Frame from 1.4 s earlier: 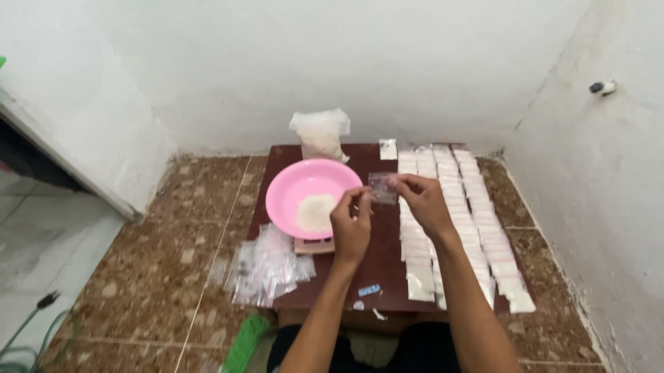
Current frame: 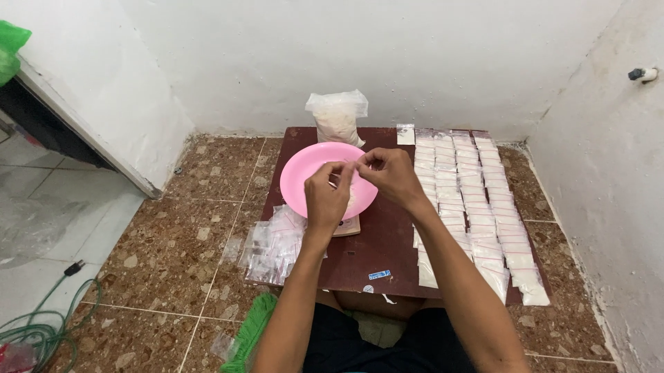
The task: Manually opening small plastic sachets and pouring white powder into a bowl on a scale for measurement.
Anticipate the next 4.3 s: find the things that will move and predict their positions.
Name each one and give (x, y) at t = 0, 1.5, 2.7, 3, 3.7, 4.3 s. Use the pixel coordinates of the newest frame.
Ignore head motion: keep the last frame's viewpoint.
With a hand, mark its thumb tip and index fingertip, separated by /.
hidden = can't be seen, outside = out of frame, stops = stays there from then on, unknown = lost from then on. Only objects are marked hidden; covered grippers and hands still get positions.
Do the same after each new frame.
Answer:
left hand: (357, 163)/(353, 169) (348, 166)/(348, 173) (350, 168)/(350, 176) (350, 170)/(346, 180) (362, 185)/(345, 160) (362, 186)/(350, 164)

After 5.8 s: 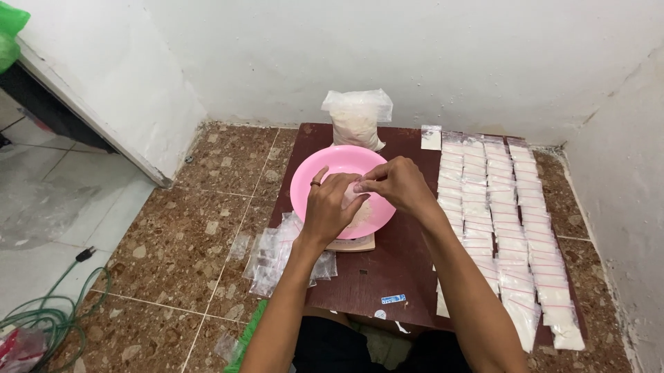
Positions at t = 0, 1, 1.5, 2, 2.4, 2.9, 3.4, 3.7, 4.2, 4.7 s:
empty clear zip sachet: (355, 192) (345, 189) (337, 181) (343, 170) (340, 180) (340, 179) (347, 177) stops
left hand: (365, 197)/(361, 180) (340, 199)/(343, 178) (321, 180)/(319, 172) (325, 170)/(330, 164) (335, 172)/(338, 170) (325, 177)/(309, 150) (340, 188)/(311, 161) (362, 203)/(332, 166) (347, 180)/(337, 190) (346, 184)/(340, 187)
right hand: (360, 187)/(358, 181) (356, 189)/(356, 182) (356, 177)/(353, 176) (367, 166)/(361, 159) (350, 182)/(345, 169) (349, 175)/(349, 170) (358, 173)/(357, 169) (354, 174)/(353, 172) (359, 178)/(359, 174) (359, 179)/(359, 175)

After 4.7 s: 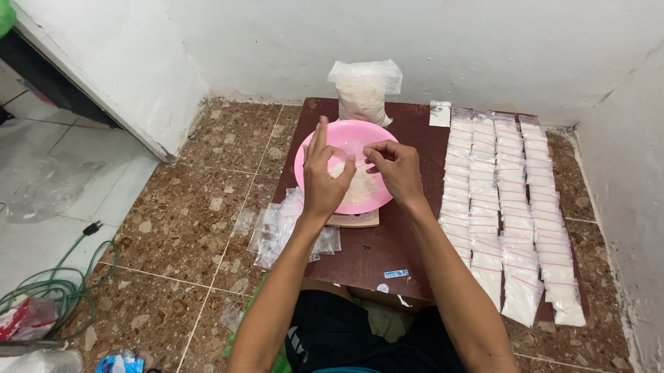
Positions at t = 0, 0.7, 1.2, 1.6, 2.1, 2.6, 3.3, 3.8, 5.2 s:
empty clear zip sachet: (356, 154) (356, 153) (355, 151) (363, 146) (362, 147) (358, 148) (359, 145) (359, 139) (279, 190)
left hand: (352, 156)/(346, 159) (349, 151)/(351, 148) (348, 157)/(349, 154) (350, 151)/(350, 154) (353, 158)/(351, 155) (347, 155)/(346, 155) (348, 164)/(342, 170) (347, 162)/(343, 151) (279, 216)/(282, 227)
right hand: (366, 152)/(366, 148) (365, 150)/(364, 148) (365, 148)/(363, 144) (369, 151)/(367, 152) (373, 146)/(371, 146) (367, 152)/(371, 143) (371, 151)/(371, 150) (367, 153)/(367, 151) (378, 158)/(377, 149)

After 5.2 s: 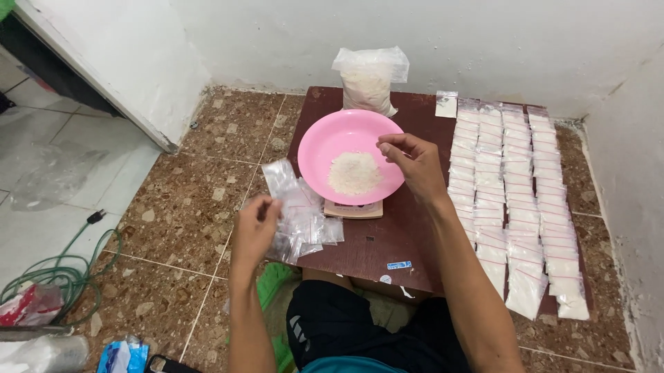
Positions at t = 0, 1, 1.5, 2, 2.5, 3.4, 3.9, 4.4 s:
empty clear zip sachet: (280, 180) (301, 197) (301, 197) (301, 197) hidden hidden hidden hidden
left hand: (279, 207)/(283, 218) (293, 228)/(290, 223) (287, 223)/(286, 220) (334, 225)/(338, 222) (454, 198)/(459, 199) (457, 115)/(456, 107) (448, 98)/(437, 90) (449, 97)/(439, 93)
right hand: (381, 148)/(380, 139) (387, 156)/(384, 150) (385, 158)/(382, 152) (396, 157)/(392, 154) (452, 153)/(449, 150) (487, 239)/(478, 237) (476, 212)/(483, 191) (455, 211)/(464, 189)

